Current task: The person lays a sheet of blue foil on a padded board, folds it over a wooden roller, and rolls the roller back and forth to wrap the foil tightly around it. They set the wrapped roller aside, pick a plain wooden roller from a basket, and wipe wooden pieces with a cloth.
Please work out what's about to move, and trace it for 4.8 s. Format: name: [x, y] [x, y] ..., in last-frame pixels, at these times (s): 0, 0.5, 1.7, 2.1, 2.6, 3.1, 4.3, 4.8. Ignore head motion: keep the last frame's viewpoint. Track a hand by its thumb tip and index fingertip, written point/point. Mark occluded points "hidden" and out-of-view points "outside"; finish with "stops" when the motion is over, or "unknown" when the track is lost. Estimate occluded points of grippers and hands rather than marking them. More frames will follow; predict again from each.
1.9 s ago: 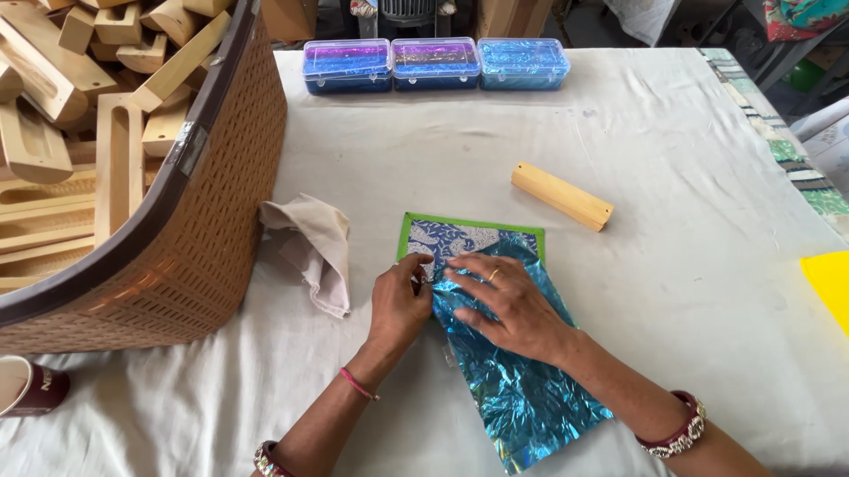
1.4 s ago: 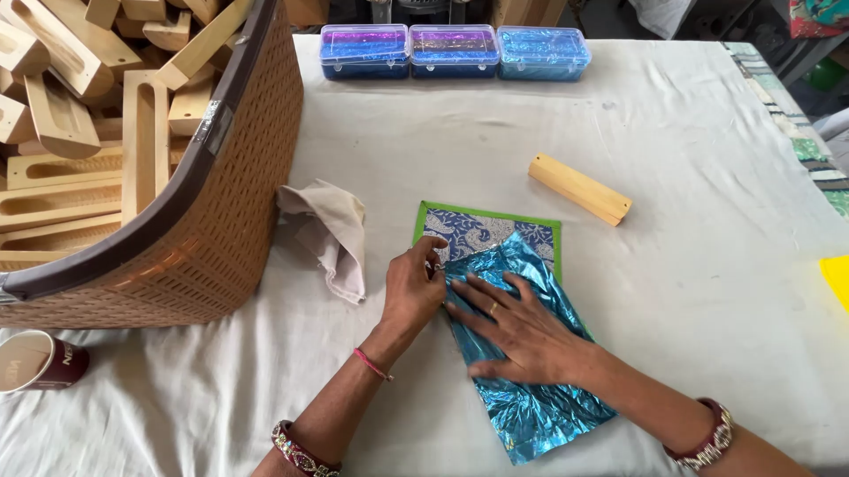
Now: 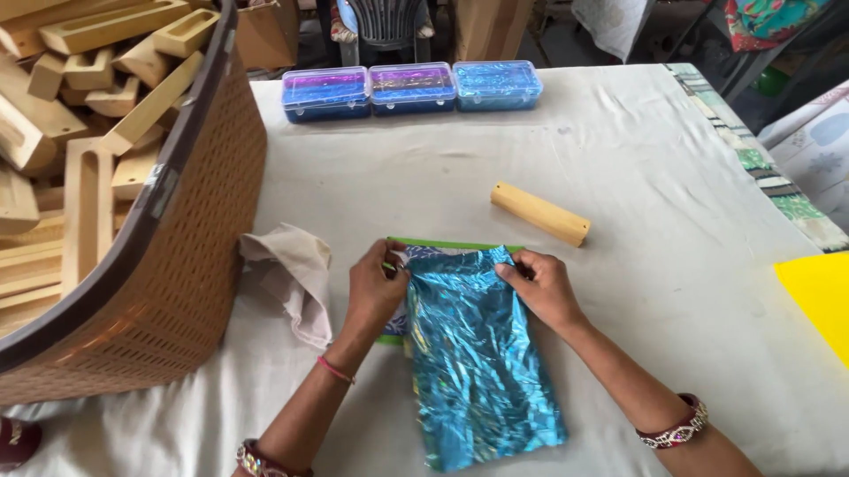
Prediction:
blue foil sheet: [478, 355] [459, 352] [455, 355] [484, 359] [439, 355] [461, 365] [454, 356] [455, 348]
left hand: [404, 270]/[402, 249] [402, 264]/[402, 247] [401, 263]/[400, 245] [447, 289]/[458, 255] [560, 382]/[540, 315] [463, 321]/[442, 281] [447, 307]/[420, 267] [448, 310]/[427, 265]
right hand: [498, 267]/[505, 273] [490, 275]/[496, 251] [456, 330]/[449, 292] [463, 332]/[454, 301] [460, 346]/[449, 300] [462, 333]/[450, 293] [440, 325]/[440, 293] [464, 411]/[453, 338]

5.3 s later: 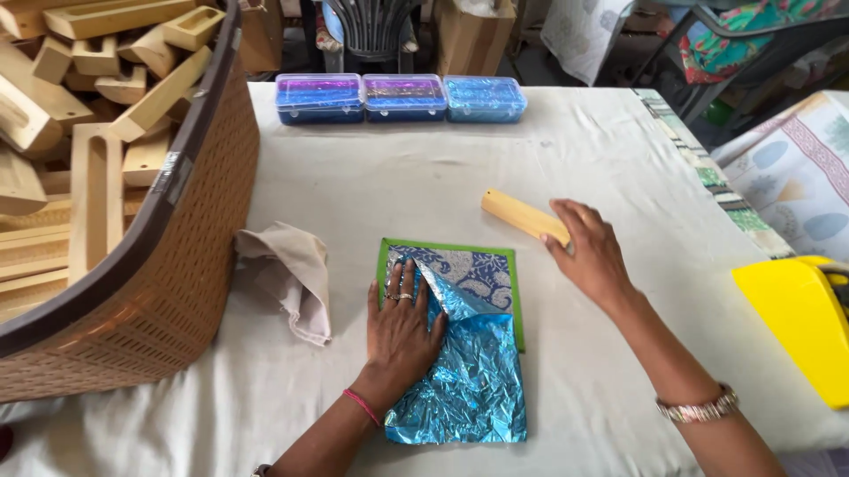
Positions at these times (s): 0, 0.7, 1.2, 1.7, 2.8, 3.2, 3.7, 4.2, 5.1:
wooden roller: [527, 219] [521, 213] [516, 250] [444, 318] [443, 283] stops
left hand: [443, 312]/[419, 272] [444, 310]/[422, 272] [443, 309]/[419, 269] [442, 315]/[422, 270] [437, 317]/[379, 256] stops
right hand: [543, 241]/[552, 206] [527, 229]/[532, 201] [523, 274]/[526, 238] [453, 341]/[445, 304] [454, 302]/[442, 266] stops

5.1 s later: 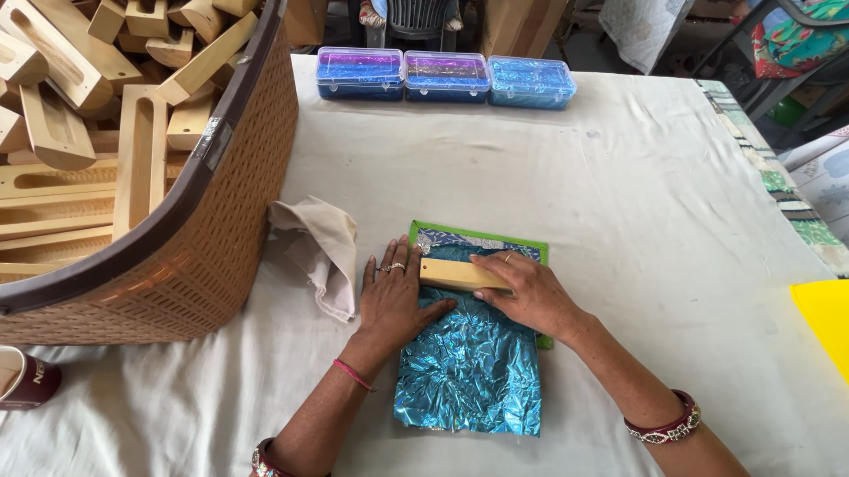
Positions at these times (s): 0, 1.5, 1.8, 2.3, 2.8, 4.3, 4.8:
wooden roller: [472, 276] [475, 275] [477, 277] [480, 277] [481, 279] [484, 284] [485, 290]
left hand: [458, 305]/[412, 243] [456, 306]/[413, 244] [454, 307]/[412, 243] [452, 292]/[410, 239] [457, 279]/[420, 237] [461, 282]/[444, 253] [460, 293]/[446, 271]
right hand: [478, 296]/[475, 258] [489, 296]/[482, 260] [514, 256]/[516, 231] [514, 260]/[511, 251] [517, 259]/[508, 250] [509, 273]/[501, 261] [514, 276]/[508, 270]

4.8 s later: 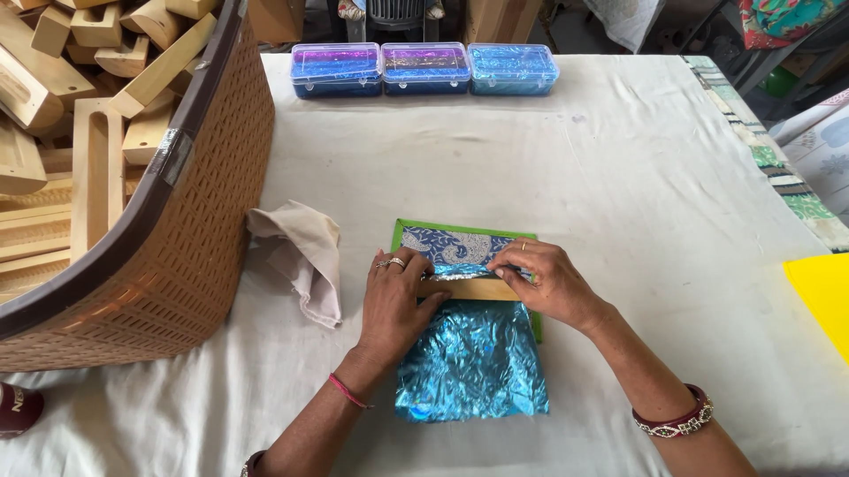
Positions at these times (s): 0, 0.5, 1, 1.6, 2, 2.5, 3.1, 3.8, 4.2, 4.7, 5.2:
left hand: [444, 293]/[428, 271] [442, 301]/[432, 276] [445, 302]/[432, 280] [442, 291]/[423, 266] [438, 300]/[424, 265] [437, 301]/[425, 263] [445, 308]/[425, 265] [436, 305]/[423, 268] [436, 304]/[425, 267] [434, 303]/[426, 266] [427, 295]/[421, 260]
right hand: [499, 272]/[492, 266] [489, 283]/[491, 264] [490, 303]/[487, 262] [487, 298]/[483, 260] [485, 297]/[482, 257] [471, 294]/[472, 257] [471, 298]/[471, 262] [474, 301]/[472, 261] [477, 300]/[472, 261] [482, 295]/[479, 256] [494, 299]/[486, 256]

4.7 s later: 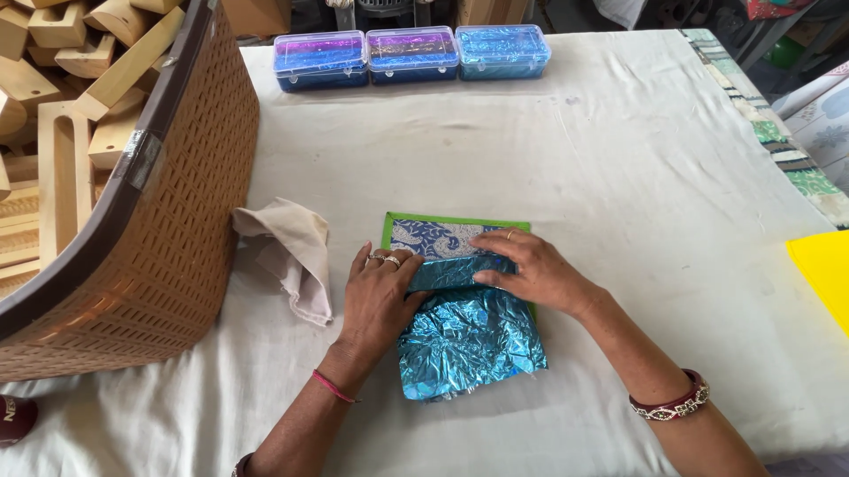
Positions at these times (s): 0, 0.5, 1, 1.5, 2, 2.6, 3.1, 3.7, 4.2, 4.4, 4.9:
blue foil sheet: [470, 325] [465, 320] [467, 316] [463, 316] [466, 304] [466, 304] [462, 301] [464, 293] [466, 292] [469, 291] [465, 275]
left hand: [429, 295]/[419, 258] [421, 288]/[413, 253] [422, 286]/[416, 255] [411, 286]/[403, 251] [415, 277]/[396, 229] [419, 281]/[408, 252] [419, 281]/[411, 251] [417, 265]/[410, 241] [424, 285]/[416, 266] [425, 287]/[420, 268] [429, 280]/[413, 261]
right hand: [476, 285]/[472, 246] [490, 289]/[480, 246] [518, 287]/[490, 242] [499, 284]/[487, 244] [504, 273]/[488, 238] [502, 281]/[484, 238] [493, 279]/[486, 241] [494, 268]/[491, 237] [495, 284]/[489, 245] [494, 279]/[489, 242] [495, 271]/[494, 240]

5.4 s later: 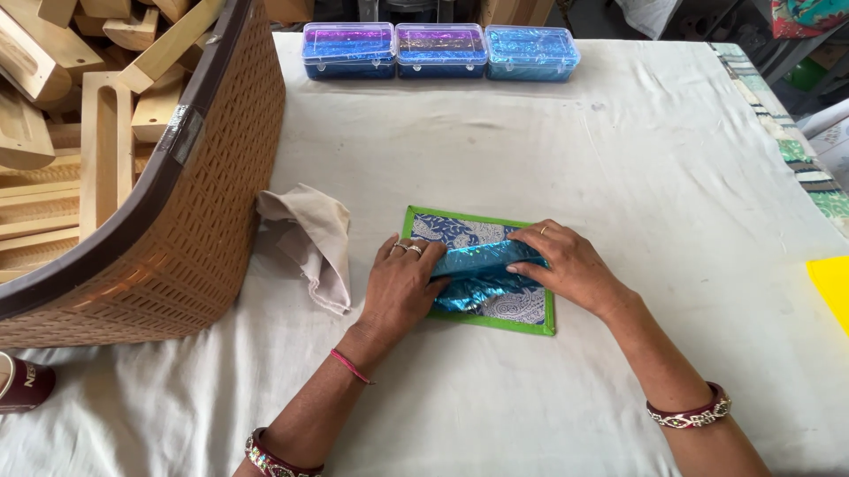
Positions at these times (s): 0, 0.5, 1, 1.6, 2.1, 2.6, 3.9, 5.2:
blue foil sheet: [480, 270] [483, 264] [484, 266] [487, 266] [483, 269] [481, 274] [478, 272] [514, 145]
wooden roller: [479, 258] [482, 260] [484, 263] [487, 266] [483, 269] [481, 274] [478, 272] [514, 145]
left hand: [446, 281]/[439, 256] [448, 269]/[434, 251] [457, 289]/[446, 258] [454, 294]/[451, 262] [451, 297]/[445, 271] [404, 275]/[405, 273] [443, 298]/[445, 265] [439, 287]/[436, 260]
right hand: [511, 273]/[512, 239] [511, 275]/[513, 240] [512, 279]/[510, 240] [512, 281]/[511, 243] [509, 289]/[510, 250] [487, 294]/[482, 256] [515, 264]/[507, 220] [532, 164]/[529, 137]

